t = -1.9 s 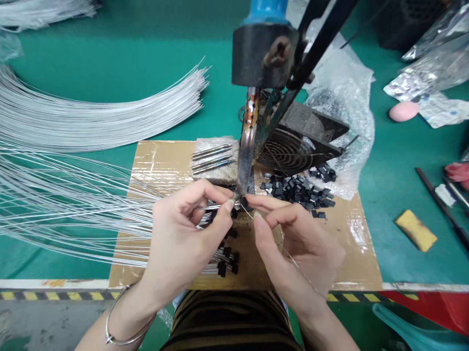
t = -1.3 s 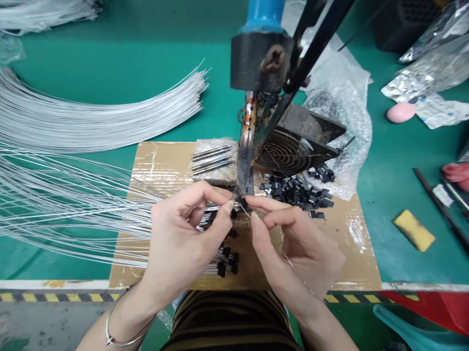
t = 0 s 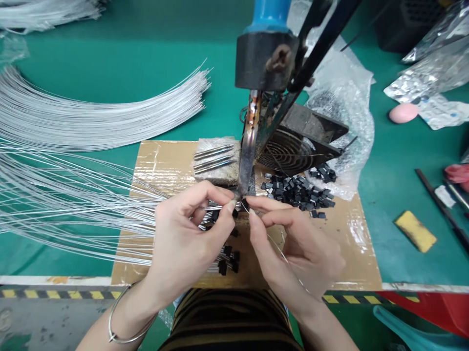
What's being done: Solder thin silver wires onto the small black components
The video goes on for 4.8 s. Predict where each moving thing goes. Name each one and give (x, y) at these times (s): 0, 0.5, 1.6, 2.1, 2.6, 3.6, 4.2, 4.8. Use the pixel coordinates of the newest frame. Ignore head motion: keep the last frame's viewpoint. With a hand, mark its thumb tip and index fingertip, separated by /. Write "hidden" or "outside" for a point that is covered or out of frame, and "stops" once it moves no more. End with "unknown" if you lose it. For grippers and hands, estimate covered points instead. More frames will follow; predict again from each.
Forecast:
thin solder wire: (284, 256) (284, 257) (297, 249) (375, 248) (413, 258) (362, 266) (294, 264) (277, 253)
silver wires with black component: (217, 207) (217, 208) (216, 210) (204, 219) hidden hidden hidden hidden
pair of thin silver wires: hidden hidden hidden hidden (157, 130) (168, 222) (206, 248) (217, 239)
left hand: (232, 206)/(236, 211) (232, 207)/(235, 211) (226, 211)/(229, 217) (207, 223)/(216, 217) (166, 120)/(168, 125) (177, 223)/(172, 236) (203, 240)/(201, 255) (241, 241)/(236, 258)
right hand: (252, 221)/(254, 226) (252, 222)/(255, 228) (270, 217)/(274, 227) (342, 208)/(349, 221) (396, 212)/(378, 232) (338, 231)/(314, 247) (243, 252)/(254, 267) (246, 243)/(249, 261)

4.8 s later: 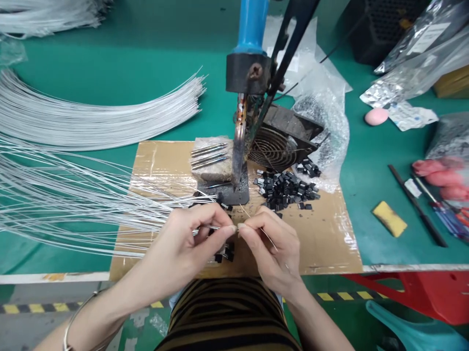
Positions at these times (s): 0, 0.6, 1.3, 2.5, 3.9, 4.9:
thin solder wire: (267, 237) (275, 225) (269, 228) (270, 228) (268, 227) (272, 225)
pair of thin silver wires: (213, 227) (207, 221) (211, 218) (212, 221) (212, 218) (214, 222)
left hand: (235, 227)/(231, 243) (227, 218)/(223, 230) (227, 218)/(226, 227) (225, 220)/(228, 226) (226, 217)/(227, 222) (229, 221)/(230, 227)
right hand: (239, 230)/(242, 245) (262, 212)/(244, 215) (238, 219)/(233, 218) (243, 215)/(237, 220) (242, 217)/(237, 217) (245, 218)/(243, 227)

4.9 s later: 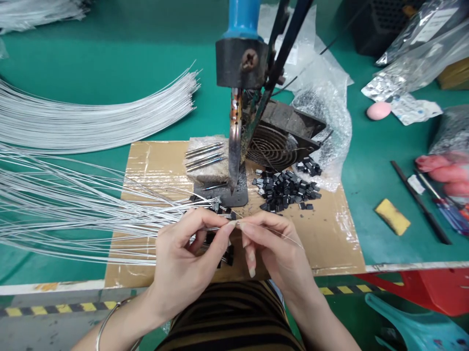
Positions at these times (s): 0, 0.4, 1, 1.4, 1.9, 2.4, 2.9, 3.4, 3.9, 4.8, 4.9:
thin solder wire: (273, 231) (273, 232) (272, 231) (270, 234) (347, 242) (341, 241) (349, 236) (346, 239) (289, 240) (285, 238) (289, 239)
small black component: hidden hidden hidden (312, 207) (308, 210) (303, 205) (303, 205) (303, 206) (246, 217) (243, 218) (247, 214)
left hand: (227, 226)/(228, 233) (226, 226)/(226, 232) (227, 225)/(229, 231) (226, 225)/(229, 227) (222, 219)/(224, 222) (221, 220)/(224, 223) (220, 218)/(223, 219) stops
right hand: (244, 224)/(242, 233) (244, 224)/(240, 231) (246, 224)/(241, 230) (248, 220)/(238, 221) (309, 213)/(310, 205) (309, 208)/(311, 207) (307, 209)/(309, 206) (303, 211)/(304, 204) (249, 223)/(244, 218) (248, 220)/(243, 217) (250, 218)/(247, 214)

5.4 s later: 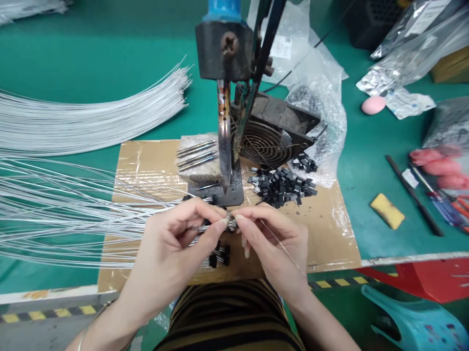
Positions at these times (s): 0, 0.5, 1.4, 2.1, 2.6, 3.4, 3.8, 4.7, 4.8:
thin solder wire: (278, 242) (276, 243) (275, 234) (272, 229) (273, 231) stops
pair of thin silver wires: (204, 226) (204, 225) (201, 203) (198, 199) stops
small black component: (233, 223) (232, 222) (229, 195) stops
left hand: (225, 223)/(229, 229) (228, 222)/(229, 228) (223, 199)/(221, 204) (217, 195)/(218, 197) (219, 194)/(219, 197) (217, 197)/(218, 198) stops
right hand: (235, 219)/(232, 217) (240, 217)/(232, 215) (249, 211)/(257, 226) (246, 209)/(254, 223) (245, 209)/(254, 223) (244, 210)/(252, 225) (243, 210)/(251, 223) stops

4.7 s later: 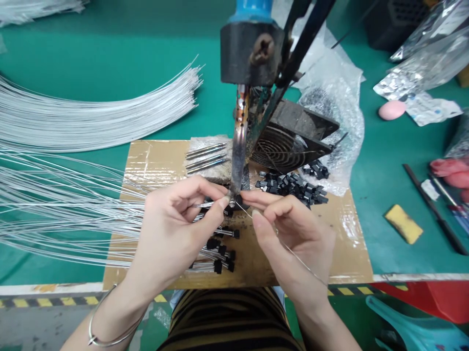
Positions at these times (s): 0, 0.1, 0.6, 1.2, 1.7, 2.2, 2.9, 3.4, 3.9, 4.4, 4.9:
thin solder wire: (283, 245) (282, 245) (282, 245) (281, 250) (280, 254) (279, 254) (280, 254) (279, 255) (361, 245) (358, 243) (367, 245)
pair of thin silver wires: (207, 205) (206, 205) (206, 205) (206, 206) (206, 206) (207, 206) (207, 206) (206, 207) (207, 228) stops
small black component: (238, 200) (238, 200) (237, 200) (237, 201) (238, 202) (238, 202) (238, 202) (236, 203) (236, 234) stops
pair of thin silver wires: hidden hidden hidden hidden hidden hidden hidden hidden hidden (140, 133) (128, 121)
left hand: (227, 204)/(229, 208) (226, 204)/(228, 207) (226, 204)/(228, 206) (227, 204)/(229, 208) (226, 204)/(228, 207) (227, 204)/(227, 208) (227, 204)/(227, 209) (227, 203)/(226, 208) (205, 215)/(211, 217) (155, 139)/(154, 136) (141, 118)/(142, 124)
right hand: (252, 215)/(261, 231) (252, 215)/(260, 230) (252, 215)/(260, 230) (248, 219)/(256, 233) (247, 221)/(253, 231) (247, 219)/(253, 229) (247, 220)/(252, 229) (246, 220)/(251, 230) (325, 202)/(332, 215) (324, 199)/(335, 210) (343, 200)/(341, 211)

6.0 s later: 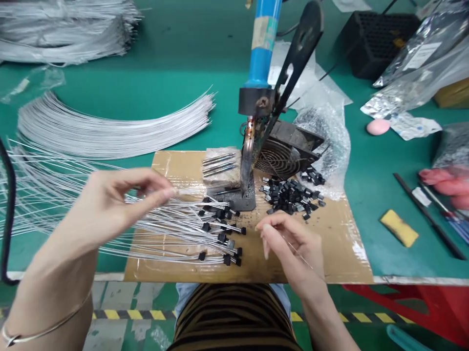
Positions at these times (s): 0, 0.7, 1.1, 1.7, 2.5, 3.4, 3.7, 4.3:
thin solder wire: (295, 251) (318, 254) (276, 253) (272, 250) (283, 232) (276, 239) (276, 237) (276, 235)
pair of thin silver wires: (172, 192) (153, 148) (206, 225) (215, 226) (217, 223) (219, 224) (220, 225) (219, 228)
left hand: (172, 189)/(168, 198) (158, 150)/(153, 154) (193, 220)/(184, 233) (213, 229)/(217, 220) (235, 224)/(231, 232) (235, 221)/(235, 231) (235, 222)/(234, 231) (236, 227)/(234, 238)
right hand: (264, 225)/(260, 233) (285, 222)/(279, 228) (242, 234)/(246, 245) (245, 232)/(249, 247) (281, 212)/(253, 221) (247, 225)/(240, 220) (247, 226)/(242, 222) (249, 227)/(244, 232)

